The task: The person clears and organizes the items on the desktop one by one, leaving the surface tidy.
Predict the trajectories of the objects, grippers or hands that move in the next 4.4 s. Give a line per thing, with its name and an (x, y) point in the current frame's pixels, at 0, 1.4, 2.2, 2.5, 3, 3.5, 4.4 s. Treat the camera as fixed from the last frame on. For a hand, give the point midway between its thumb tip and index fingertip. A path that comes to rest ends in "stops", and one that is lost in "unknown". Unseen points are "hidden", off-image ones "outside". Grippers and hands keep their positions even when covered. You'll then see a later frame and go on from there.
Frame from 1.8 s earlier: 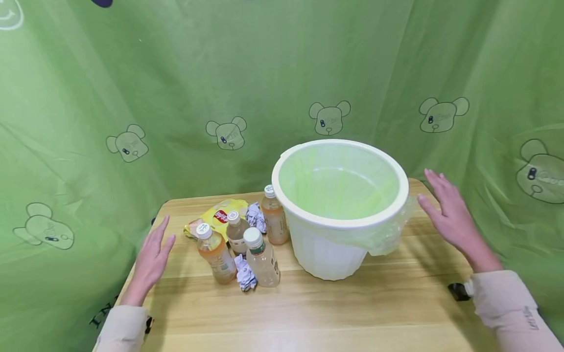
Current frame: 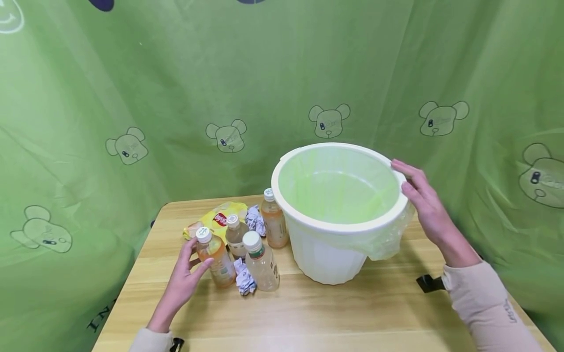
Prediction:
orange-labeled plastic bottle with white cap: (216, 258) (199, 234) (208, 196) (218, 184) (239, 169) (253, 159) (283, 157)
left hand: (223, 245) (205, 225) (214, 194) (225, 185) (244, 169) (259, 162) (286, 163)

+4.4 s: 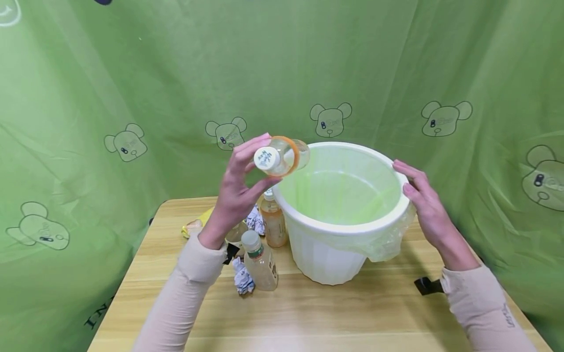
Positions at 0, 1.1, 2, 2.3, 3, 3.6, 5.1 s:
orange-labeled plastic bottle with white cap: (284, 156) (303, 177) (308, 188) (321, 202) stops
left hand: (287, 162) (310, 177) (320, 183) (320, 180) (320, 180) (297, 185) (273, 248)

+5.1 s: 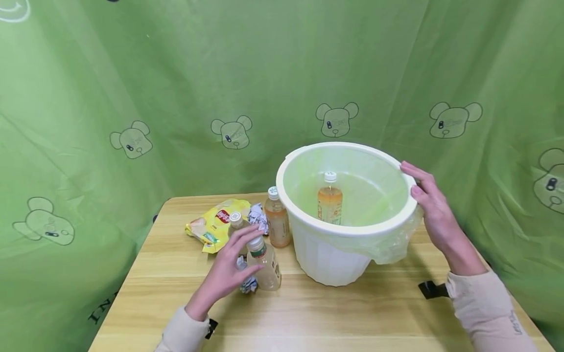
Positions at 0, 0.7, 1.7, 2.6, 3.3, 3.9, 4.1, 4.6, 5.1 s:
clear bottle with green neck band and red-and-white label: (265, 265) (265, 265) (254, 241) (234, 207) (226, 177) (229, 166) (231, 162) (250, 158) (268, 160)
left hand: (277, 248) (278, 246) (260, 228) (229, 198) (216, 176) (217, 167) (216, 164) (231, 159) (249, 160)

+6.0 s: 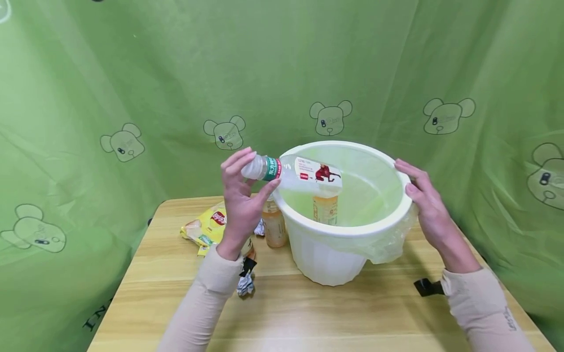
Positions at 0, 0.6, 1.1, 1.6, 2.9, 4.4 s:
clear bottle with green neck band and red-and-white label: (295, 173) (313, 186) (317, 196) (354, 222) stops
left hand: (280, 169) (301, 175) (309, 177) (311, 179) (273, 179) (249, 225)

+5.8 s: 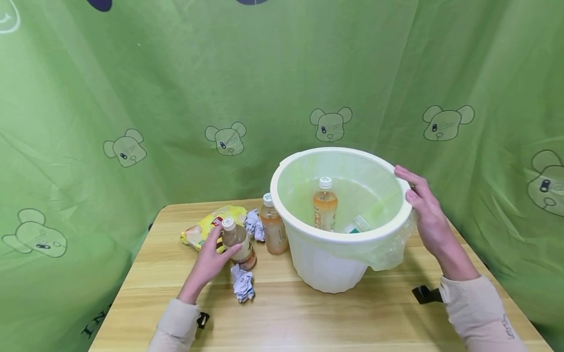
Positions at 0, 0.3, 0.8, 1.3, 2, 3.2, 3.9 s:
brownish tea bottle with cream label: (239, 244) (236, 240) (232, 229) (226, 212) (221, 189) (242, 160) (281, 165)
left hand: (250, 231) (247, 227) (243, 219) (236, 205) (229, 183) (251, 160) (289, 170)

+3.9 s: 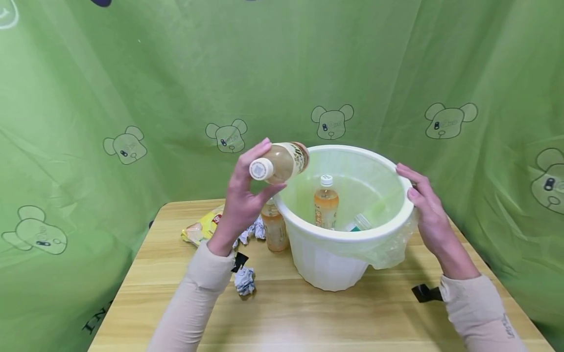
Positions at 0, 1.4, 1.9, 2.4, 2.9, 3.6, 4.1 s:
brownish tea bottle with cream label: (281, 162) (317, 183) (318, 189) (311, 221) stops
left hand: (289, 167) (324, 180) (326, 182) (327, 180) (326, 181) (286, 167) (264, 170)

